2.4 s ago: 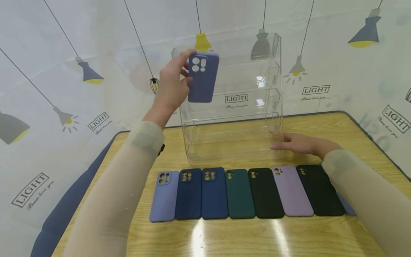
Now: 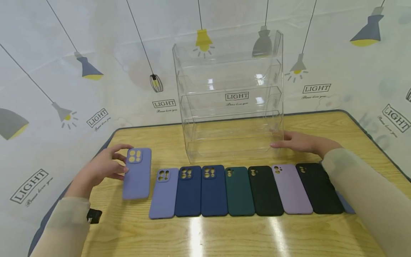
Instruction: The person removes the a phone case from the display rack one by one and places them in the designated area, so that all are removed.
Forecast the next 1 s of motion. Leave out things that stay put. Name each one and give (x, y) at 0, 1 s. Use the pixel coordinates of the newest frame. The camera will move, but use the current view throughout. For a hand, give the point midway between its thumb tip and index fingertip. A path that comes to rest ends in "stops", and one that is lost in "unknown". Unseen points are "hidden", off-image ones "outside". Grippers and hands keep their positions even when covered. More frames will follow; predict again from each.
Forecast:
lavender-blue phone case: (137, 173) (140, 196)
left hand: (136, 157) (140, 176)

